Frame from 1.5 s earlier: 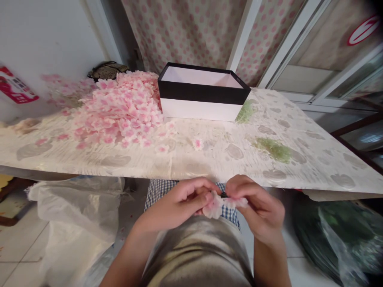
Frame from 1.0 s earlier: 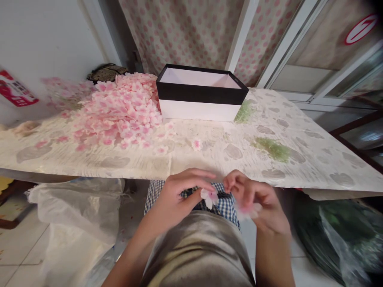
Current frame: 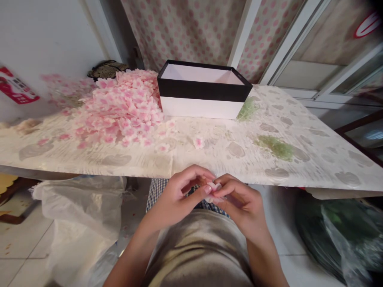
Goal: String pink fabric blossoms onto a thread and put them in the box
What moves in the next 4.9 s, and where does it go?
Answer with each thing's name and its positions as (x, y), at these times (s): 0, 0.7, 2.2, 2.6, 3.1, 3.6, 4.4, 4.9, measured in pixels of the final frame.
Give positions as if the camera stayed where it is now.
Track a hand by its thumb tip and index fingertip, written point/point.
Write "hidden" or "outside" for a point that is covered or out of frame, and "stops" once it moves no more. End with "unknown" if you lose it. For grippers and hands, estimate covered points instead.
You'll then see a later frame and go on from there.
pink fabric blossom: (214, 195) (221, 185) (239, 182) (238, 178) (225, 217) (225, 229) (226, 221) (227, 224)
thread with pink blossoms: (199, 143) (199, 143) (220, 174) (206, 205) (208, 224) (213, 230) (212, 225) (217, 225)
left hand: (212, 187)/(216, 182) (206, 176)/(213, 174) (212, 188)/(221, 188) (215, 188)/(214, 202) (217, 214)/(216, 226) (213, 222)/(216, 235) (217, 212)/(217, 229) (215, 211)/(220, 226)
right hand: (211, 197)/(216, 200) (220, 185)/(219, 183) (235, 180)/(237, 180) (233, 182)/(236, 179) (219, 211)/(223, 218) (221, 221)/(222, 234) (228, 210)/(226, 223) (231, 212)/(228, 226)

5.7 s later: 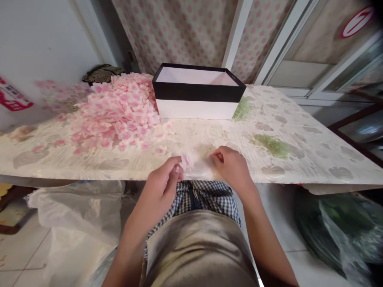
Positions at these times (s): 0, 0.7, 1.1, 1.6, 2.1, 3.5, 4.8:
thread with pink blossoms: (187, 162) (199, 149) stops
pink fabric blossom: hidden hidden (157, 136) (205, 175) (208, 177) (211, 179) (214, 181)
left hand: (180, 169)/(183, 176) (160, 139)/(164, 135) (155, 132)/(160, 134) (198, 176)/(209, 173) (207, 181)/(211, 175) (211, 182)/(211, 188) (214, 179)/(211, 190)
right hand: (213, 156)/(214, 159) (228, 147)/(227, 147) (228, 147)/(230, 145) (213, 181)/(214, 179) (214, 187)/(214, 186) (215, 187)/(217, 190) (212, 187)/(216, 178)

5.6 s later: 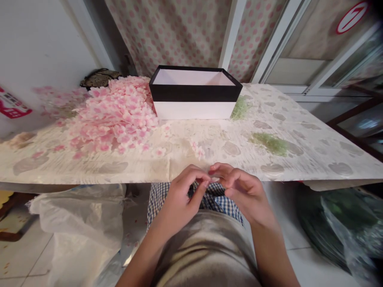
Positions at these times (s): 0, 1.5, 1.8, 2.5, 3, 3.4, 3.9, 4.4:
pink fabric blossom: (214, 179) (217, 187) (216, 184) (216, 201) (209, 195) (208, 190) (211, 188) (216, 188)
pink fabric blossom: (159, 151) (159, 151) (153, 153) (200, 180) (203, 188) (206, 183) hidden hidden
left hand: (208, 182)/(212, 184) (188, 175)/(197, 180) (160, 153)/(154, 144) (198, 186)/(201, 197) (199, 188)/(202, 188) (200, 186)/(202, 181) (190, 174)/(197, 178) (193, 156)/(196, 159)
right hand: (222, 190)/(227, 190) (214, 184)/(214, 187) (215, 183)/(213, 182) (209, 198)/(212, 198) (208, 194)/(208, 197) (208, 191)/(208, 195) (212, 186)/(210, 189) (216, 186)/(215, 186)

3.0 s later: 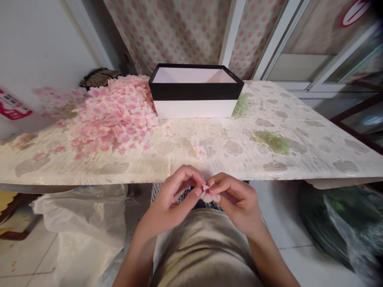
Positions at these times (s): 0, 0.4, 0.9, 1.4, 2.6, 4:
thread with pink blossoms: (199, 149) (199, 149) (199, 149) (199, 150) (198, 209) (216, 221)
pink fabric blossom: (211, 195) (210, 190) (213, 188) (218, 187) (234, 189) (232, 216)
left hand: (200, 188)/(204, 188) (202, 186)/(204, 181) (192, 174)/(198, 178) (194, 155)/(198, 158) (209, 191)/(215, 192) (222, 210)/(224, 218)
right hand: (210, 194)/(210, 197) (210, 191)/(211, 195) (213, 186)/(212, 188) (218, 185)/(217, 186) (228, 190)/(235, 186) (228, 208)/(227, 219)

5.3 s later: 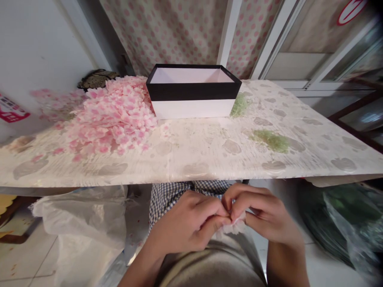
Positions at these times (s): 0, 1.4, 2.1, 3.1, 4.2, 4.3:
pink fabric blossom: hidden (143, 149) (142, 147) (183, 160) stops
left hand: (226, 217)/(225, 227) (162, 160)/(166, 157) (144, 149)/(141, 140) (181, 163)/(176, 151) (180, 163)/(169, 150) (183, 165)/(173, 151)
right hand: (232, 211)/(234, 225) (207, 153)/(205, 156) (210, 148)/(208, 147) (192, 164)/(196, 164) (190, 167)/(194, 166) (186, 169)/(189, 168)

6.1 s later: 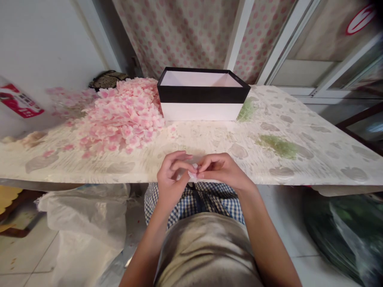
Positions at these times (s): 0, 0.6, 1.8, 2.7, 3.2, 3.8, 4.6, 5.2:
pink fabric blossom: (194, 171) (204, 169) (207, 183) (237, 181) (238, 179) (237, 202) (234, 216) (235, 218)
thin pale thread: hidden hidden hidden hidden (207, 133) (220, 169) (222, 191) (222, 192)
left hand: (194, 169)/(185, 154) (180, 162)/(181, 153) (203, 182)/(206, 183) (180, 152)/(186, 150) (201, 133)/(204, 135) (228, 171)/(218, 164) (234, 200)/(220, 191) (235, 203)/(221, 197)
right hand: (198, 178)/(201, 175) (199, 173)/(201, 171) (210, 187)/(208, 188) (239, 180)/(235, 181) (240, 178)/(238, 179) (240, 197)/(241, 203) (238, 211)/(233, 212) (241, 212)/(235, 215)

